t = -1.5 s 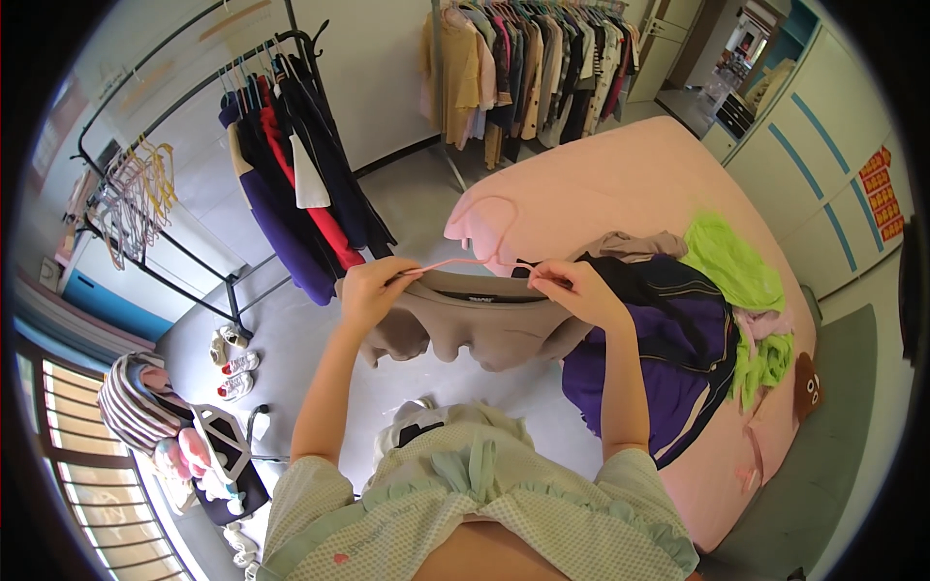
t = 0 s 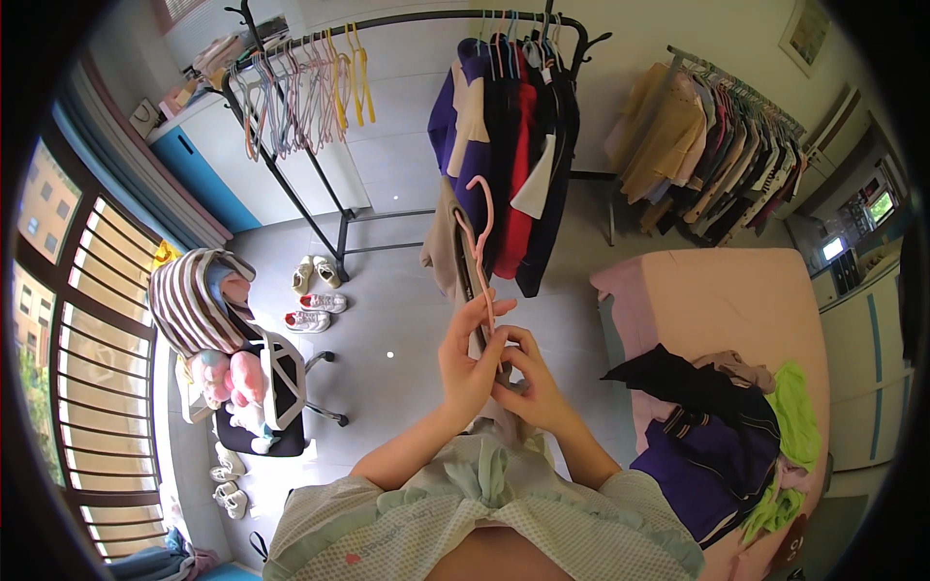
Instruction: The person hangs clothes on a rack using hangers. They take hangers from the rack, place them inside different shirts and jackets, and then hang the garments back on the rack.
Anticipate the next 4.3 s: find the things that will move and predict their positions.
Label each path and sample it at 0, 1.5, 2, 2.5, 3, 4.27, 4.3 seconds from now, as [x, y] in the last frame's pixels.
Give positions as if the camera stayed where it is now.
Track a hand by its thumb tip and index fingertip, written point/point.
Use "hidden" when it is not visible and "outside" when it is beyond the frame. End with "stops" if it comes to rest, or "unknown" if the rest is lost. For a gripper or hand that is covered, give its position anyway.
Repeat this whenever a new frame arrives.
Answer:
taupe top: [453, 269] [415, 151] [438, 109] [452, 117] [451, 127] stops
pink hanger: [478, 254] [423, 74] [453, 38] [473, 47] stops
yellow hanger: [362, 76] [362, 76] [362, 76] [362, 76] [362, 76] [374, 61] [376, 61]
left hand: [501, 332]/[489, 292] [431, 110]/[430, 92] [456, 68]/[457, 49] [474, 79]/[474, 61] [437, 89]/[429, 71] [371, 98]/[368, 80] [371, 99]/[369, 81]
right hand: [487, 389]/[486, 354] [424, 140]/[426, 121] [446, 90]/[452, 74] [468, 103]/[474, 78] [451, 101]/[449, 75] [372, 108]/[369, 99] [372, 108]/[370, 98]

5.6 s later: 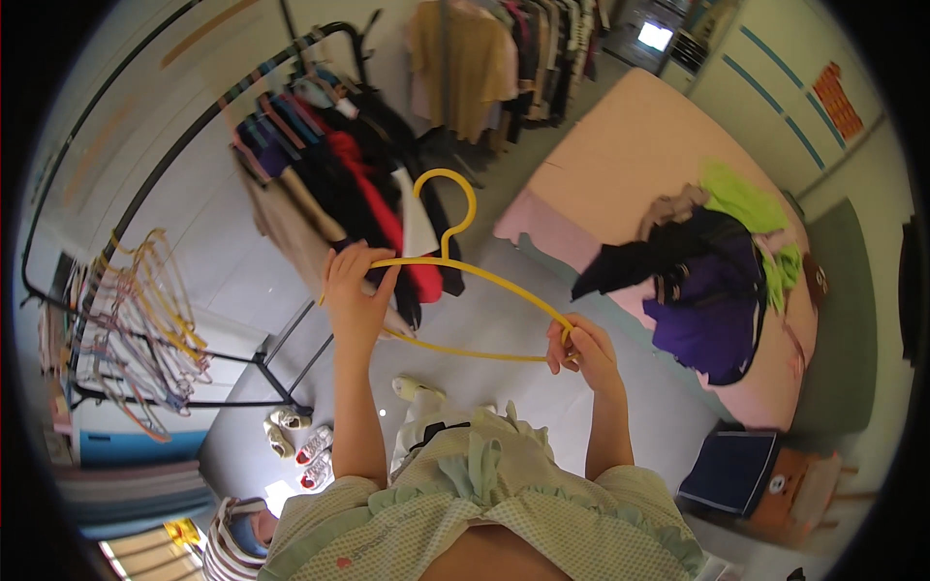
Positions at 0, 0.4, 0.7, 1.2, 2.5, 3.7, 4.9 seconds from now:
yellow hanger: [448, 290] [625, 312] [661, 324] [697, 293] [673, 280] [674, 269] [688, 242]
black top with white lettering: [639, 261] [639, 261] [639, 261] [639, 261] [620, 284] [627, 284] [620, 271]
left hand: [391, 267]/[383, 249] [555, 278]/[559, 266] [622, 281]/[625, 277] [666, 267]/[664, 264] [631, 260]/[632, 259] [661, 228]/[660, 234] [655, 236]/[660, 223]
right hand: [573, 327]/[547, 332] [678, 363]/[673, 346] [679, 342]/[680, 330] [706, 292]/[699, 293] [664, 269]/[665, 262] [665, 273]/[666, 260] [705, 218]/[713, 214]

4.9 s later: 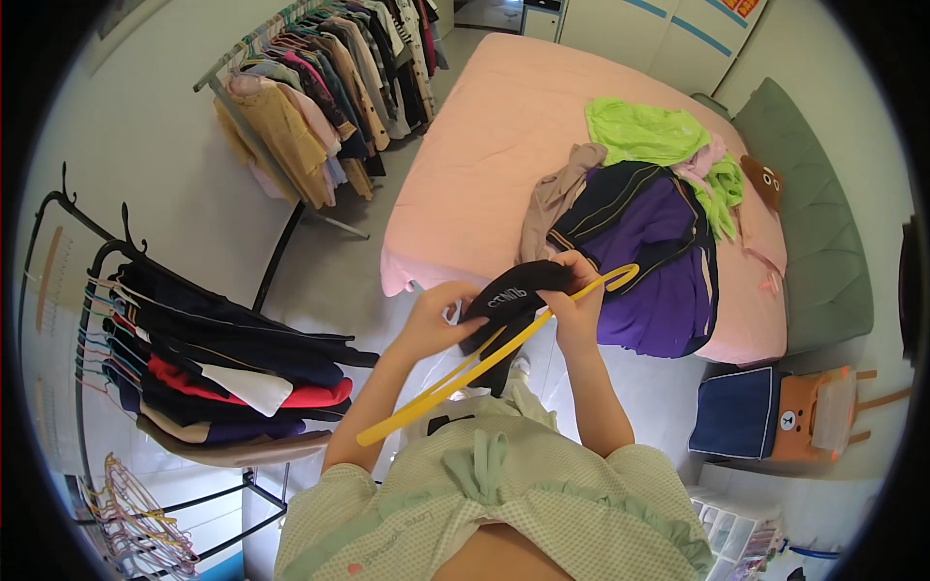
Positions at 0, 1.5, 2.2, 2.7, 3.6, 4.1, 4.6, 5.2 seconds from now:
yellow hanger: [494, 357] [565, 348] [670, 251] [524, 231] [524, 274] [550, 263] [537, 284] [493, 310]
black top with white lettering: [511, 302] [518, 314] [443, 329] [457, 333] [477, 337] [518, 331] [536, 336] [496, 378]
left hand: [478, 321]/[479, 303] [453, 302]/[470, 295] [443, 274]/[458, 273] [410, 269]/[423, 266] [383, 285]/[390, 278] [409, 317]/[430, 303] [466, 348]/[478, 330] [445, 371]/[430, 361]
right hand: [534, 283]/[547, 270] [588, 291]/[593, 276] [675, 259]/[655, 274] [558, 268]/[537, 292] [577, 281]/[570, 305] [588, 244]/[597, 267] [546, 277]/[554, 275] [504, 312]/[492, 314]

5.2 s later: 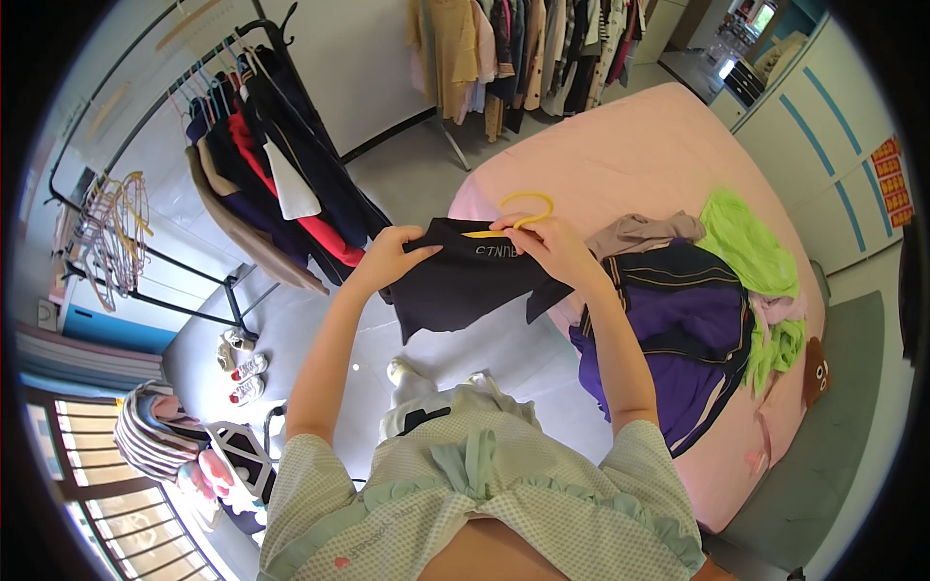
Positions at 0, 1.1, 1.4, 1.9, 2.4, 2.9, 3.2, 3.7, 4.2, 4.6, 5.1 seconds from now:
yellow hanger: [506, 232] [237, 253] [194, 266] [178, 286] [170, 240] [158, 199] [153, 174] [152, 127] [176, 117] stops
black top with white lettering: [465, 279] [310, 277] [269, 296] [240, 318] [238, 281] [212, 233] [203, 212] [196, 175] [211, 160] [214, 170] [214, 170]
left hand: [435, 254]/[431, 238] [206, 285]/[203, 282] [176, 306]/[174, 302] [168, 314]/[164, 306] [179, 267]/[172, 253] [180, 220]/[171, 211] [176, 199]/[163, 187] [169, 155]/[160, 140] [196, 142]/[193, 131] [194, 161]/[184, 150] [170, 213]/[169, 201]
right hand: [511, 236]/[501, 233] [401, 187]/[402, 193] [316, 200]/[314, 199] [215, 275]/[216, 268] [200, 264]/[202, 248] [182, 248]/[182, 215] [172, 224]/[178, 192] [162, 174]/[172, 144] [198, 154]/[189, 128] [195, 165]/[185, 138] [180, 209]/[169, 179]

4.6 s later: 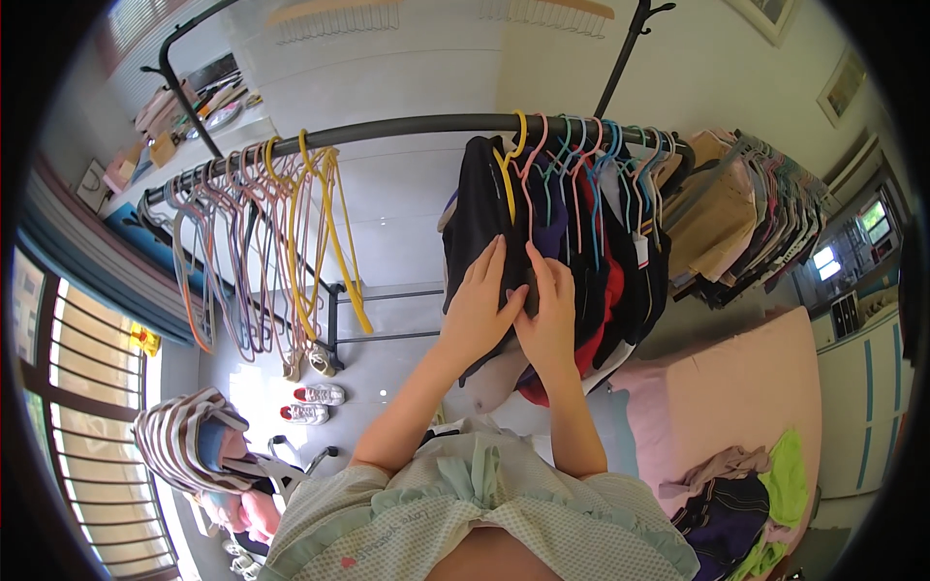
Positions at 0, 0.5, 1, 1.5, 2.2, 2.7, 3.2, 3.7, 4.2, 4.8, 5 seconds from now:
light blue hanger: hidden hidden hidden [282, 250] [287, 244] [290, 290] [375, 382] [600, 511] [658, 557] [705, 552] [712, 540]
left hand: [523, 290]/[501, 243] [449, 353]/[459, 337] [335, 360]/[335, 344] [303, 338]/[289, 311] [292, 338]/[284, 305] [292, 325]/[277, 283] [340, 313]/[340, 281] [563, 455]/[571, 448] [650, 521]/[662, 519] [704, 520]/[709, 521] [708, 514]/[709, 515]
right hand: [519, 295]/[534, 246] [474, 360]/[484, 308] [383, 383]/[364, 344] [316, 356]/[307, 314] [305, 347]/[301, 335] [330, 432]/[327, 420] [449, 528]/[442, 514] [647, 575]/[628, 572] outside/[659, 579] [711, 541]/[708, 539] [712, 532]/[712, 529]

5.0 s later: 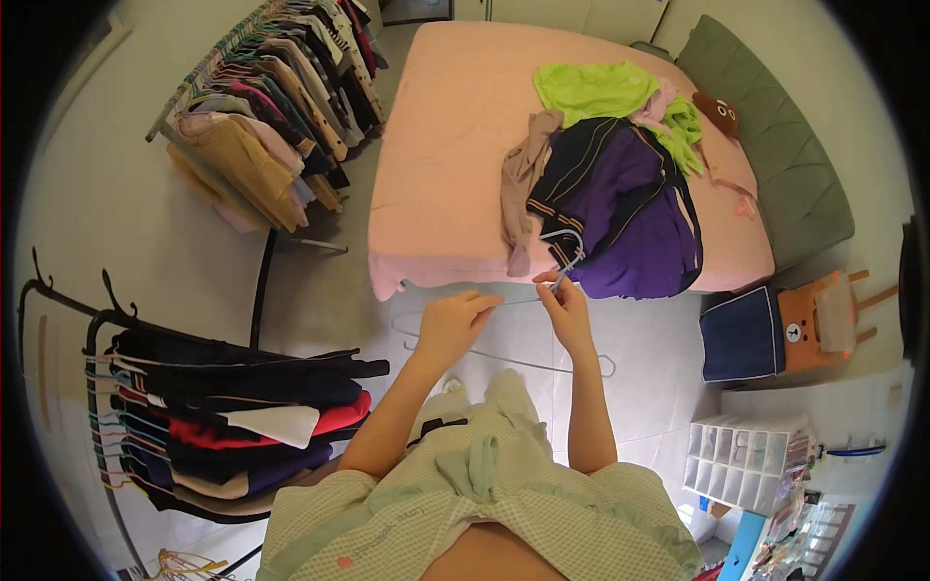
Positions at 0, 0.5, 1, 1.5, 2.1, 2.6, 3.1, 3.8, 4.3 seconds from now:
light blue hanger: [530, 320] [601, 243] [625, 196] [644, 178] [659, 200] [653, 180] [657, 165] [632, 169] [643, 199]
purple and navy jacket with yellow stripes: [613, 200] [613, 200] [613, 200] [613, 200] [613, 200] [594, 179] [589, 166] [556, 194] [560, 245]
left hand: [491, 309]/[497, 302] [570, 242]/[572, 239] [591, 194]/[596, 190] [610, 175]/[613, 175] [631, 194]/[634, 188] [641, 160]/[627, 152] [628, 133]/[631, 125] [601, 128]/[589, 105] [551, 255]/[537, 225]
right hand: [540, 287]/[538, 282] [605, 231]/[603, 227] [624, 197]/[622, 193] [645, 182]/[643, 180] [646, 201]/[654, 205] [638, 173]/[638, 172] [645, 160]/[646, 150] [623, 143]/[616, 139] [630, 144]/[618, 151]

